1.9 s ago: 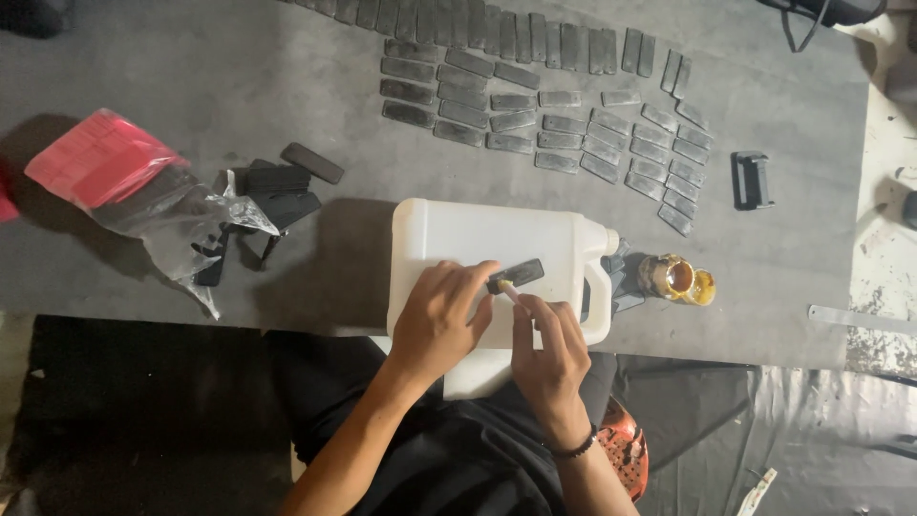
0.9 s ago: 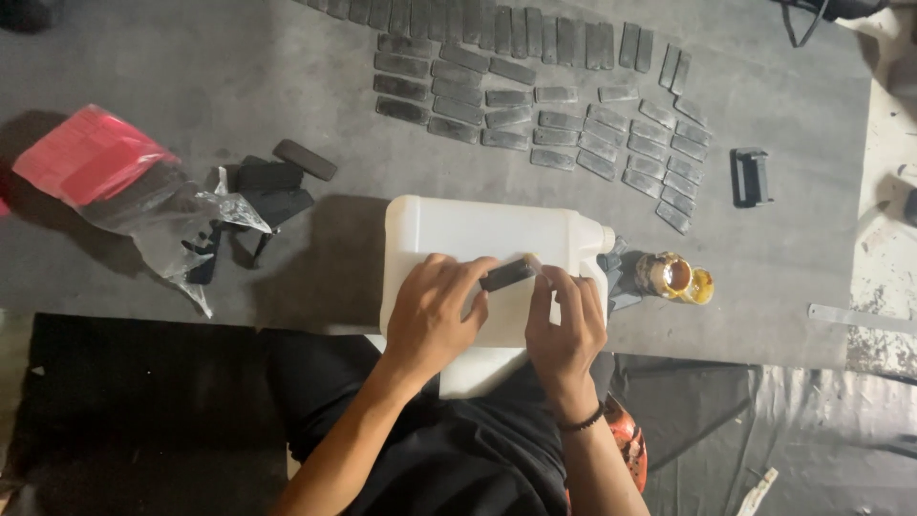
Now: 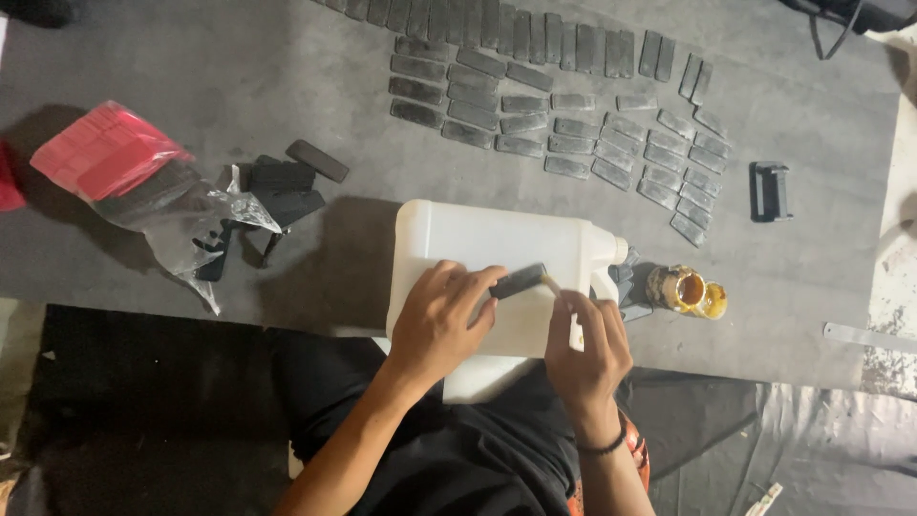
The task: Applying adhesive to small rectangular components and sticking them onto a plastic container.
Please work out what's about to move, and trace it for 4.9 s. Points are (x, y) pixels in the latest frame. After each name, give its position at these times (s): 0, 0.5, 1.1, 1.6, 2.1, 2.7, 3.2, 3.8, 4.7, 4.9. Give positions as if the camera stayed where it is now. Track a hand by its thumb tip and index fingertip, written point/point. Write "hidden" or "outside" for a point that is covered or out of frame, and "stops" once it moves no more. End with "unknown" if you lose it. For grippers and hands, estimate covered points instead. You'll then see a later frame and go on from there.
small black rectangular strip: (519, 281) (519, 277) (507, 299) (510, 300) (507, 304) (511, 301) (517, 289) stops
white glue applicator with yellow tip: (557, 292) (516, 312) (553, 334) (506, 393) (576, 343) (586, 332) (555, 306) (553, 298) (553, 291) (546, 308)
left hand: (490, 298)/(505, 275) (488, 299)/(507, 273) (489, 305)/(507, 288) (484, 257)/(537, 229) (477, 269)/(513, 240) (476, 299)/(511, 270) (490, 303)/(510, 269) (489, 299)/(508, 260) stops
right hand: (568, 296)/(562, 293) (521, 316)/(512, 312) (571, 346)/(563, 342) (530, 395)/(510, 386) (594, 352)/(584, 337) (600, 341)/(591, 327) (558, 313)/(561, 305) (550, 298)/(541, 293) (559, 293)/(551, 290) (550, 313)/(540, 308)

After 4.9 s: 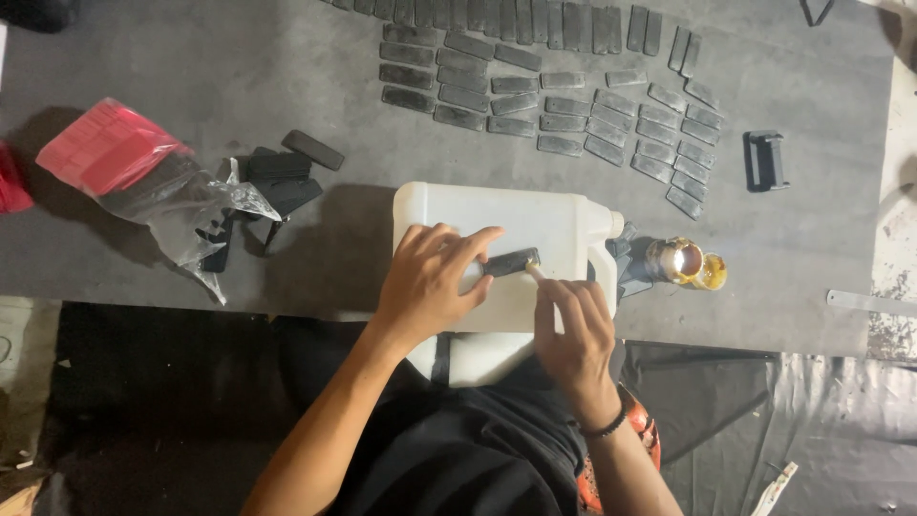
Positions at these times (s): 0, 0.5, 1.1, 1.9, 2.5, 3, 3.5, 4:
small black rectangular strip: (512, 262) (511, 262) (510, 263) (511, 263) (507, 268) (458, 214) (404, 118) (404, 116)
white glue applicator with yellow tip: (543, 280) (550, 277) (539, 269) (525, 283) (610, 296) (592, 296) (558, 263) (558, 252)
left hand: (487, 276)/(501, 234) (486, 276)/(501, 232) (485, 279)/(500, 235) (484, 279)/(496, 232) (478, 276)/(499, 243) (430, 227)/(410, 173) (382, 119)/(374, 93) (374, 119)/(376, 94)
right hand: (548, 284)/(538, 279) (558, 285)/(550, 282) (541, 275)/(530, 270) (528, 295)/(523, 293) (625, 312)/(624, 302) (608, 311)/(606, 300) (574, 277)/(575, 267) (572, 264)/(574, 257)

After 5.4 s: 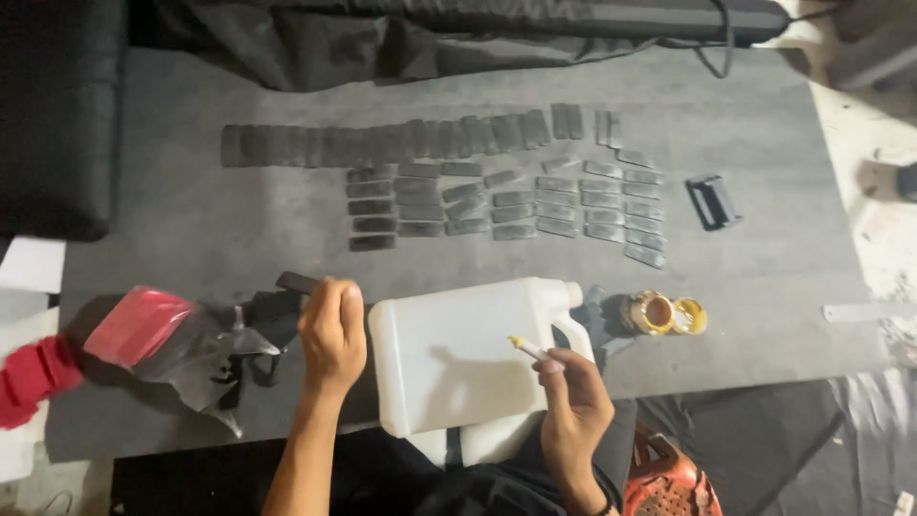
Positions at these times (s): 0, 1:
white glue applicator with yellow tip: (532, 351) (568, 420)
left hand: (348, 291)/(356, 303) (555, 429)/(552, 422)
right hand: (551, 363)/(550, 353) (591, 424)/(578, 420)

